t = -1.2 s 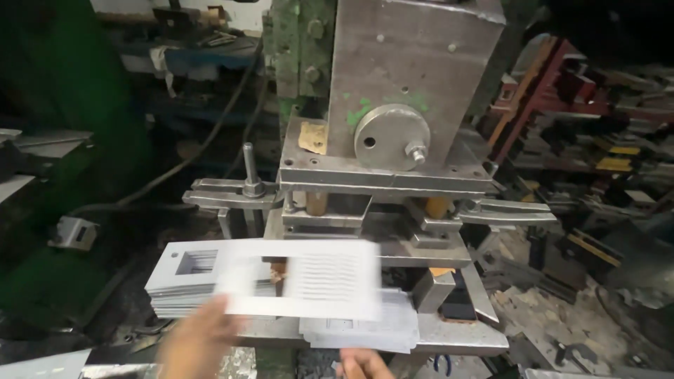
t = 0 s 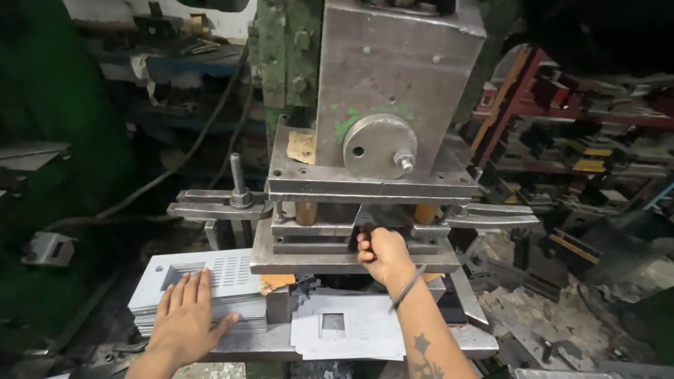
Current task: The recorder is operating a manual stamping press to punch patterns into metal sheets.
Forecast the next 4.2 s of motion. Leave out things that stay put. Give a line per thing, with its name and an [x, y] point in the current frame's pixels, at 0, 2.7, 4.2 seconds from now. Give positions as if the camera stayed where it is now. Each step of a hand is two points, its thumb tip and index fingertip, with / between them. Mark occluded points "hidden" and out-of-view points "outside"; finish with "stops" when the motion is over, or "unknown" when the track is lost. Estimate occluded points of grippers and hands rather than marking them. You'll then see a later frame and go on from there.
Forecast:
slotted metal sheet: [369, 219] [348, 327] [346, 327]
slotted metal sheet: [209, 274] [314, 271] [370, 219]
left hand: [236, 314]/[201, 270] [229, 294]/[244, 294] [202, 325]/[175, 284]
right hand: [371, 237]/[365, 232] [359, 339]/[352, 332] [371, 236]/[365, 234]

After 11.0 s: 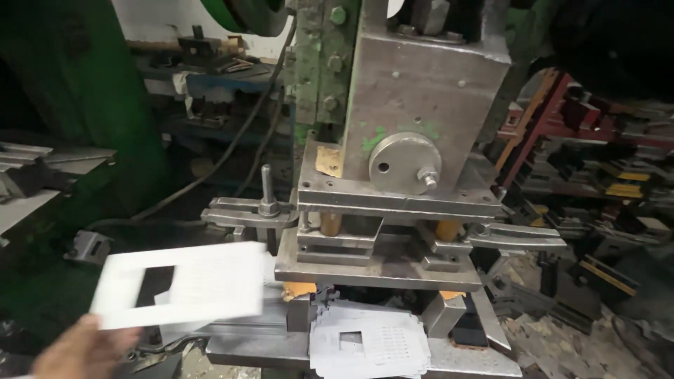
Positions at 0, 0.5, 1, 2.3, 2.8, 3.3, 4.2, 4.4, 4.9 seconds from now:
slotted metal sheet: [181, 284] [389, 249] [394, 233] [381, 265] [369, 344] stops
slotted metal sheet: hidden [223, 291] [223, 291] [223, 291] [233, 307] [299, 279] [394, 237] stops
left hand: [91, 318]/[104, 315] [311, 261]/[340, 269] [252, 304]/[229, 281] [243, 320]/[230, 282] [179, 339]/[202, 301] [275, 356]/[267, 292] [245, 356]/[226, 283] stops

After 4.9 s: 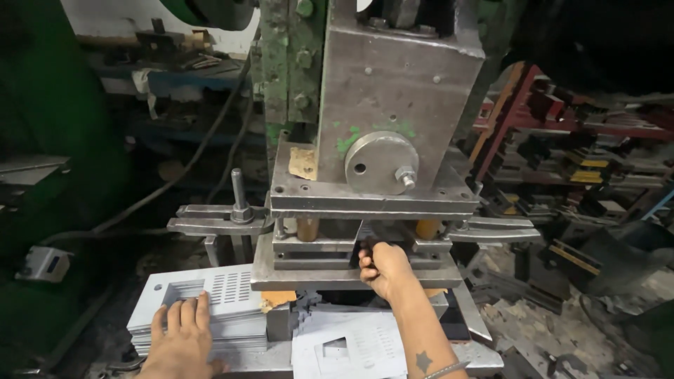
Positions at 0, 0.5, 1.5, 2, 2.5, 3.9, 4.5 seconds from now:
slotted metal sheet: [374, 232] [374, 234] [364, 286] [352, 346] stops
slotted metal sheet: [204, 292] [204, 292] [204, 287] [211, 353] [351, 316] [373, 228] [372, 234]
left hand: [223, 368]/[197, 295] [226, 365]/[198, 294] [186, 314]/[198, 288] outside [251, 329]/[246, 292] [236, 357]/[203, 287] [236, 352]/[203, 287]

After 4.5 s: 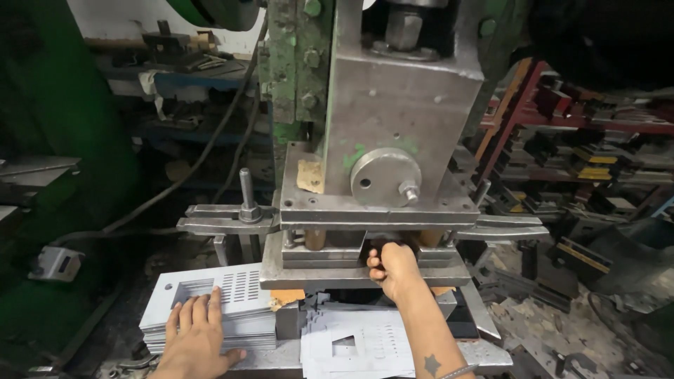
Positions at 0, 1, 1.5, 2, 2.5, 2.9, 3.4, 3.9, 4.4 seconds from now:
slotted metal sheet: [379, 238] [360, 342] stops
slotted metal sheet: [213, 291] [215, 285] [199, 303] [304, 360] [371, 235] [377, 226] [378, 228] [378, 230] [378, 238]
left hand: [243, 357]/[208, 291] [189, 317]/[195, 289] [181, 333]/[179, 311] outside [236, 341]/[217, 283] [227, 348]/[214, 283] [226, 352]/[213, 286] [224, 351]/[210, 290] [223, 349]/[209, 292]

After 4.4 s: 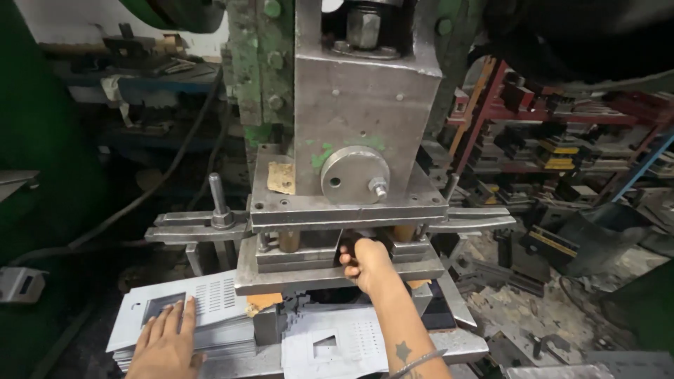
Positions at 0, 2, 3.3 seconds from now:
slotted metal sheet: [355, 235] hidden [327, 332]
slotted metal sheet: [186, 305] hidden [341, 252]

